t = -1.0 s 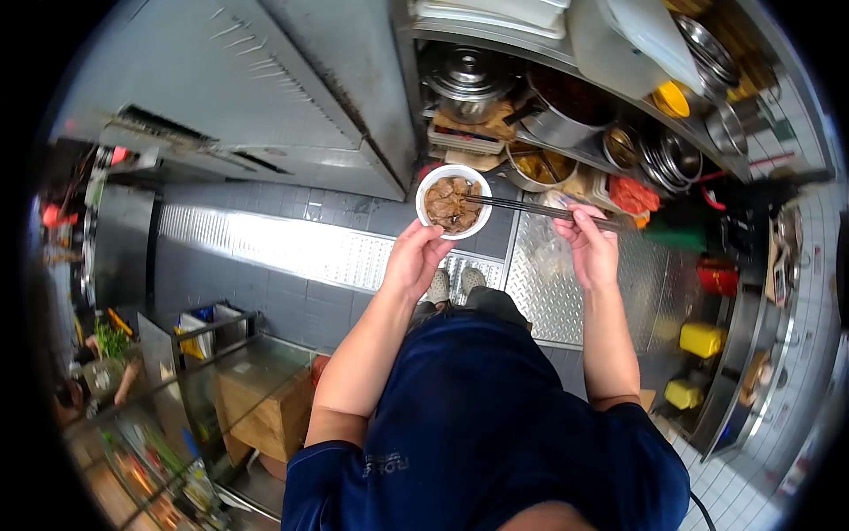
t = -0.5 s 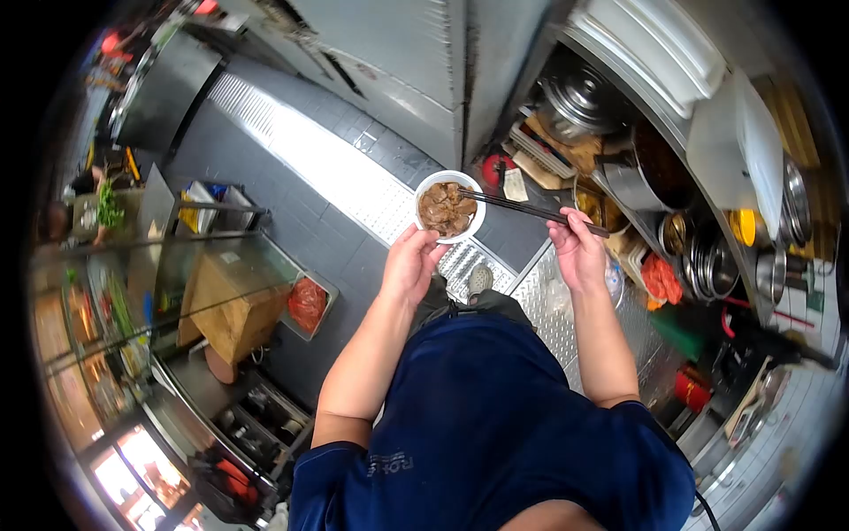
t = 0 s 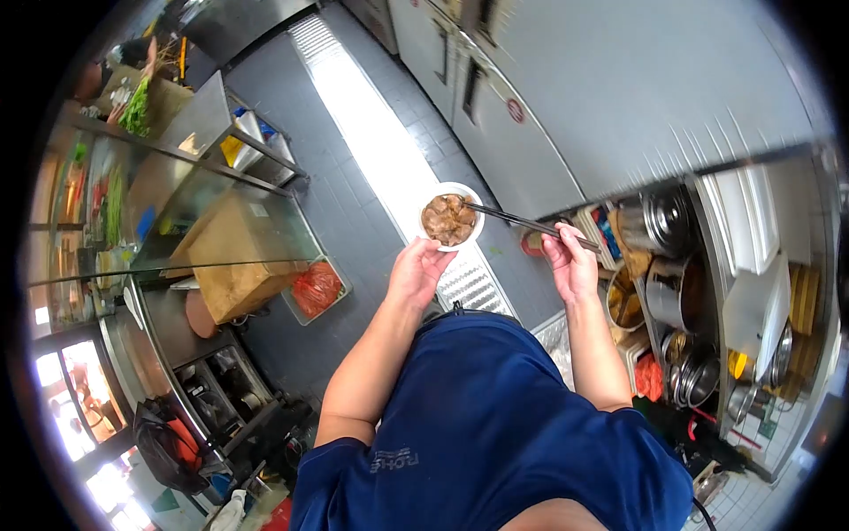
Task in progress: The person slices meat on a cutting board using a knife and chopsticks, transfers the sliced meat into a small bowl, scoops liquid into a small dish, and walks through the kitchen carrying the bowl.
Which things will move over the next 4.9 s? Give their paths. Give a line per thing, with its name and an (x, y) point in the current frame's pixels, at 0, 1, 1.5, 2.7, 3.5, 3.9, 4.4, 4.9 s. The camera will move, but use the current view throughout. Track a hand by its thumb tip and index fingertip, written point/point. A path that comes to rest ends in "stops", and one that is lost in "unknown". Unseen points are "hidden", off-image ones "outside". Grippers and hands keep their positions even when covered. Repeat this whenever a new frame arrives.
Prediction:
small white bowl of sliced meat: (450, 218) (242, 71) (231, 26) outside outside (165, 32) (138, 67) (119, 112)
pair of long dark chopsticks: (531, 226) outside outside outside hidden hidden hidden hidden
left hand: (435, 242)/(438, 233) (235, 80)/(239, 79) (224, 30)/(228, 32) outside (196, 2)/(196, 3) (168, 31)/(169, 32) (141, 63)/(142, 65) (121, 109)/(121, 110)
right hand: (569, 232)/(562, 226) outside outside outside outside outside (167, 23)/(169, 26) (149, 50)/(151, 52)

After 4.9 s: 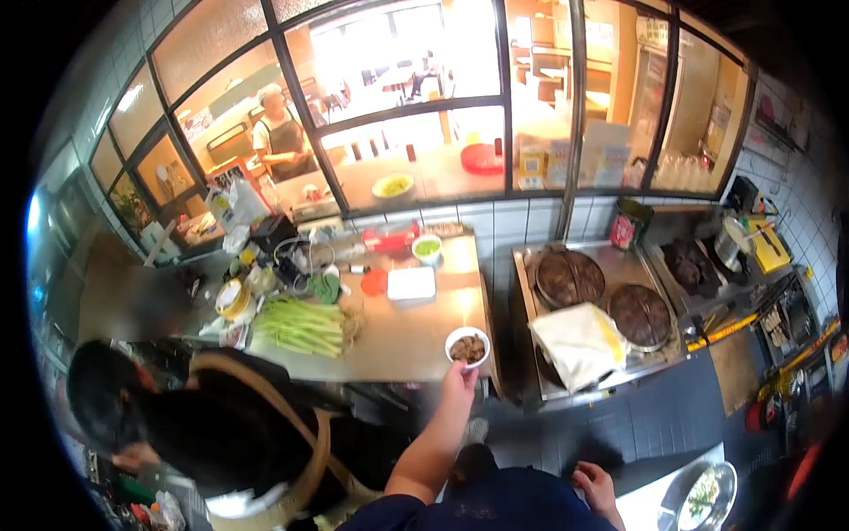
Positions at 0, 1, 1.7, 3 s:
small white bowl of sliced meat: (467, 348) hidden (455, 283) (455, 283)

